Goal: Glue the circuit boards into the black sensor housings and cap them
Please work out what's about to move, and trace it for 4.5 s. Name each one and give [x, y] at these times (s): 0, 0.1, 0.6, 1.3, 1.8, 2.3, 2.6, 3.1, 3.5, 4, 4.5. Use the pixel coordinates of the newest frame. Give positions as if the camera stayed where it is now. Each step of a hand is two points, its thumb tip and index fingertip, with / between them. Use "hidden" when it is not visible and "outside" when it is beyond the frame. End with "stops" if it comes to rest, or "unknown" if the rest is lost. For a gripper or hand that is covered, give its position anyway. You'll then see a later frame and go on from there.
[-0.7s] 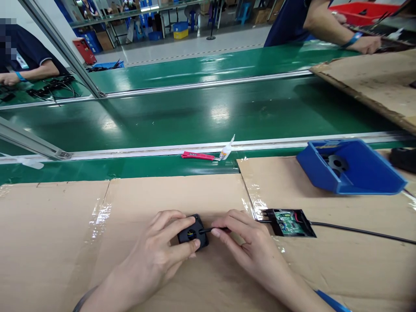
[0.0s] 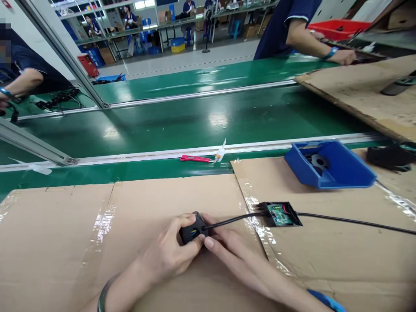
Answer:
black sensor housing with cable and circuit box: [194, 230] [195, 230] [197, 240] [198, 241] [195, 247] [194, 247] [194, 248] [190, 248] [184, 243] [187, 244] [192, 243]
black ring-shaped cap: [192, 231] [194, 232] [198, 243] [198, 243] [196, 247] [196, 247] [195, 247] [191, 244] [189, 240] [190, 240] [193, 240]
left hand: [197, 241]/[205, 237] [197, 245]/[204, 239] [197, 233]/[200, 209] [195, 228]/[197, 212] [195, 231]/[197, 211] [197, 230]/[202, 216] [200, 232]/[207, 221] [197, 223]/[208, 227] [200, 257]/[208, 225] [200, 250]/[210, 227] [197, 238]/[200, 211]
right hand: [204, 238]/[196, 218] [201, 236]/[193, 211] [199, 244]/[190, 214] [193, 247]/[186, 221] [193, 246]/[181, 226] [188, 254]/[183, 240] [189, 255]/[186, 245] [188, 251]/[185, 243] [186, 253]/[183, 245] [189, 250]/[185, 243] [191, 246]/[188, 237]

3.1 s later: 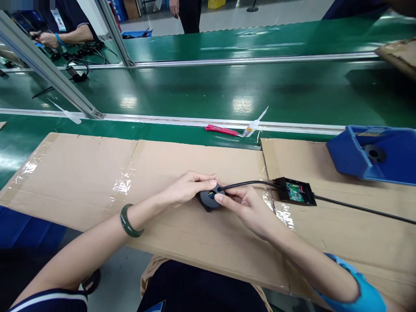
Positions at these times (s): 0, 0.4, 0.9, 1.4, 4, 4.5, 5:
black sensor housing with cable and circuit box: [210, 198] [206, 193] [209, 195] [211, 196] [55, 162] hidden hidden
black ring-shaped cap: [211, 197] [210, 192] [211, 193] [212, 195] [48, 160] hidden hidden
left hand: [221, 180]/[228, 187] [219, 207]/[230, 185] [220, 201]/[231, 186] [217, 194]/[221, 175] [70, 140]/[74, 137] unknown
right hand: [210, 199]/[204, 196] [209, 198]/[204, 196] [211, 198]/[204, 195] [212, 197]/[206, 193] [145, 165]/[145, 154] outside outside

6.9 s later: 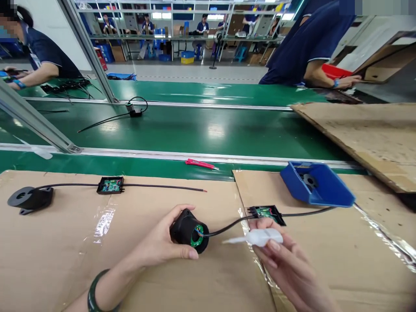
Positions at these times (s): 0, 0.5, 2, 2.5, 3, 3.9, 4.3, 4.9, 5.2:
black sensor housing with cable and circuit box: [190, 232] [195, 239] [201, 252] [205, 258] [199, 244] [202, 252] stops
small white glue bottle: [261, 237] [251, 243] [250, 236] [238, 231] [253, 241] [250, 272] [245, 272] [244, 272] [250, 269]
left hand: [201, 258]/[195, 208] [197, 247]/[201, 216] [197, 268]/[205, 229] [209, 262]/[209, 239] [214, 267]/[210, 231] [199, 259]/[210, 242] [197, 258]/[211, 241] stops
right hand: [266, 238]/[259, 228] [264, 232]/[246, 230] [262, 228]/[244, 224] [251, 222]/[236, 220] [259, 238]/[247, 228] [243, 275]/[235, 261] [239, 274]/[231, 260] [238, 273]/[231, 259] [244, 272]/[238, 257]

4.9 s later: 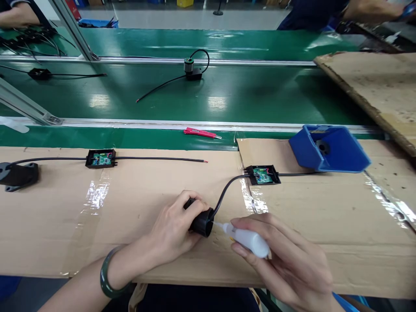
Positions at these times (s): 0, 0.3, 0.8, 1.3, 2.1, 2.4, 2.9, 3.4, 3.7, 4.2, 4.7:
black sensor housing with cable and circuit box: [201, 219] [201, 220] [202, 219] [201, 219] [201, 219] [201, 219] [201, 219] [206, 221] stops
small white glue bottle: [248, 240] [255, 237] [266, 225] [259, 229] [250, 234] [249, 242] [252, 246] [273, 231] [259, 246] [254, 252] [291, 256]
left hand: [195, 225]/[211, 210] [194, 226]/[210, 210] [196, 226]/[210, 210] [196, 224]/[211, 209] [194, 224]/[211, 209] [195, 224]/[211, 209] [195, 223]/[211, 208] [224, 250]/[210, 210] stops
right hand: [239, 240]/[233, 228] [246, 238]/[241, 226] [251, 225]/[256, 215] [242, 232]/[248, 219] [237, 233]/[236, 219] [238, 242]/[236, 228] [238, 239]/[236, 226] [259, 230]/[264, 220] [236, 240]/[246, 231] [233, 238]/[237, 233] [257, 245]/[272, 237]

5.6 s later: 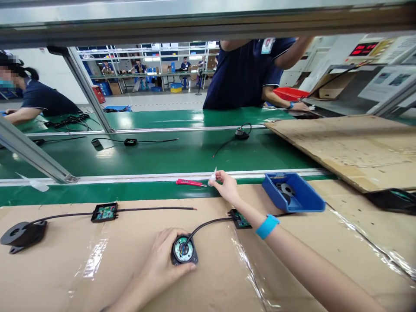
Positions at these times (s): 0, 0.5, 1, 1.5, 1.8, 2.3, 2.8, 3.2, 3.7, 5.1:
black sensor housing with cable and circuit box: [184, 251] [183, 252] [183, 252] [183, 252] [183, 252] [185, 251] [186, 251] [186, 251] [186, 251] [194, 255]
black ring-shaped cap: hidden hidden [194, 253] [187, 302] [171, 263] [169, 233] [183, 245] [186, 247] [186, 246] [195, 254]
left hand: [191, 266]/[188, 238] [178, 264]/[174, 222] [203, 292]/[187, 236] outside/[206, 290] [162, 271]/[176, 258] [172, 242]/[172, 224] [193, 259]/[189, 244] [197, 262]/[189, 249] [191, 260]/[190, 250] [194, 241]/[200, 228]
right hand: [207, 177]/[209, 176] [280, 174]/[289, 183] [197, 254]/[203, 252] [187, 289]/[192, 294] [191, 249]/[187, 254] [203, 240]/[200, 244] [204, 240]/[196, 243] [205, 240]/[197, 243] [206, 241]/[196, 241] [198, 252]/[190, 231]

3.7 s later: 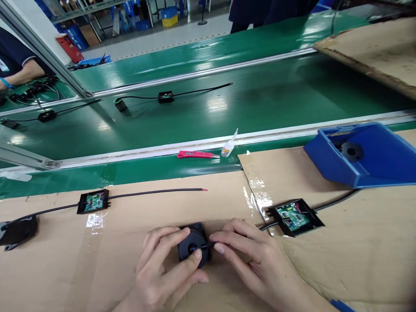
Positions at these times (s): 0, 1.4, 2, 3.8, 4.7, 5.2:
black sensor housing with cable and circuit box: [194, 245] [205, 251] [204, 250] hidden hidden [188, 240]
black ring-shaped cap: [193, 249] [207, 261] [206, 262] hidden hidden [188, 253]
left hand: [201, 269]/[199, 255] [203, 249]/[211, 223] [204, 245]/[214, 232] unknown
right hand: [221, 241]/[207, 240] [211, 261]/[198, 223] [207, 260]/[193, 239] unknown

